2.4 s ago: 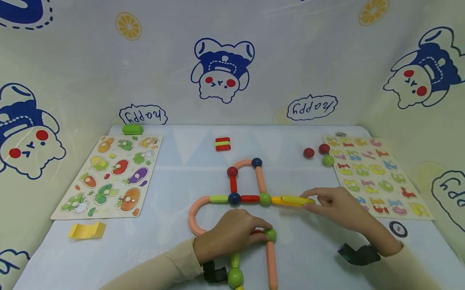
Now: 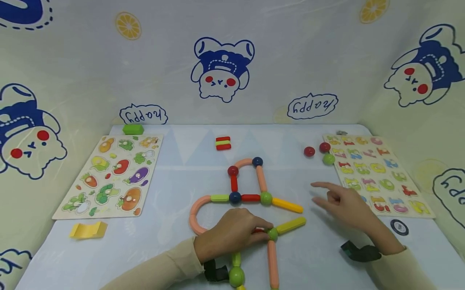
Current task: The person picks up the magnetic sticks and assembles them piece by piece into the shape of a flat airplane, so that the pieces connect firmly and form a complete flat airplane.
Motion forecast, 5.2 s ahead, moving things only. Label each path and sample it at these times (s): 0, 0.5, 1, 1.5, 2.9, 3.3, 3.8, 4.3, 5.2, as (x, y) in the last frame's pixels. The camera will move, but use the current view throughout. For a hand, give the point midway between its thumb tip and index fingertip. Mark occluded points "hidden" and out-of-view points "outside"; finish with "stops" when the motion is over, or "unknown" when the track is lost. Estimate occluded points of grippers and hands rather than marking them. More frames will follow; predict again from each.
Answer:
green magnetic ball: (328, 160) (329, 159) (323, 174) (310, 210) (311, 213) stops
left hand: (271, 236) (280, 208) (284, 206) (283, 205) (290, 228) (290, 229) (293, 227) (272, 209) (268, 233)
right hand: (311, 195) (330, 158) (322, 175) (309, 211) (311, 214) (311, 215) (311, 215) (310, 215) (277, 176)

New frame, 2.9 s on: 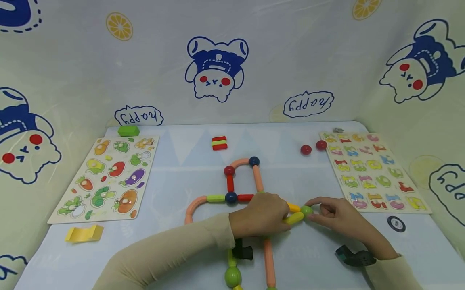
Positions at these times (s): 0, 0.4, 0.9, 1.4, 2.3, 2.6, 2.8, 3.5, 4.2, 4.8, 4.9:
short red magnetic stick: (220, 147) (220, 147) (220, 147) (220, 147) (220, 147) (220, 147) (220, 147) (217, 151) (277, 174) (325, 212) (327, 215)
left hand: (286, 227) (286, 228) (290, 226) (268, 209) (265, 233) stops
right hand: (307, 213) (307, 214) (307, 213) (307, 213) (273, 175) (234, 150) (224, 146) (221, 153) (281, 177) (329, 219) (332, 221)

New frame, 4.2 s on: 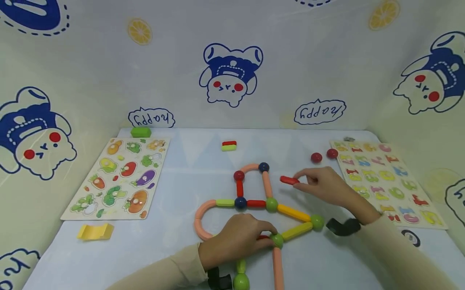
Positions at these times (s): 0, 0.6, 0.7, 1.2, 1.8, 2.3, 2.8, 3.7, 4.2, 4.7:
short red magnetic stick: (289, 180) (339, 221) (340, 224) (336, 227) stops
short light green magnetic stick: (230, 148) (230, 148) (230, 148) (230, 148) (230, 148) (230, 148) (228, 147) (250, 162) (318, 199) (332, 214)
right hand: (292, 184) (342, 228) (344, 231) (340, 233) (339, 222) (275, 159) (230, 144) (253, 164) (320, 201) (335, 216)

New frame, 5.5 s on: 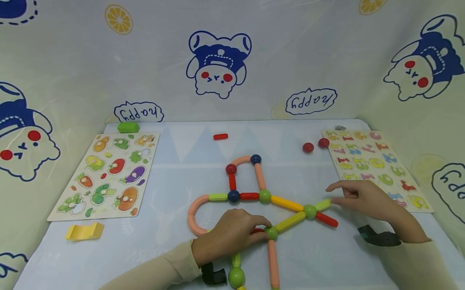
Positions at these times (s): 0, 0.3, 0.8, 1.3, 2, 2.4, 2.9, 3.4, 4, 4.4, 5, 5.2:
red magnetic ball: (308, 147) (308, 147) (308, 148) (317, 160) (338, 196) (336, 200) stops
red magnetic ball: (323, 143) (323, 143) (323, 143) (323, 143) (323, 143) (323, 143) (323, 143) (323, 143) (323, 149) (342, 170) (350, 229) (346, 227)
right hand: (330, 197) (325, 175) (309, 147) (317, 162) (339, 198) (338, 202) (337, 189) (329, 147) (324, 150) (345, 171) (351, 233) (344, 231)

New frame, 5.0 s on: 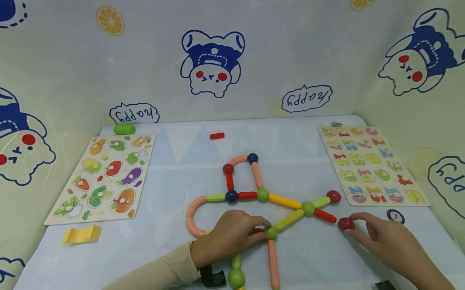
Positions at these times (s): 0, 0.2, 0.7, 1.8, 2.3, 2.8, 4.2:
short red magnetic stick: (217, 135) (217, 135) (217, 135) (288, 160) (342, 203) (343, 209) (339, 205)
left hand: (269, 236) (269, 236) (247, 191) (285, 163) (337, 206) (342, 213) (334, 198)
right hand: (348, 229) (341, 228) (342, 222) (344, 221) (344, 221) (345, 227) (346, 222)

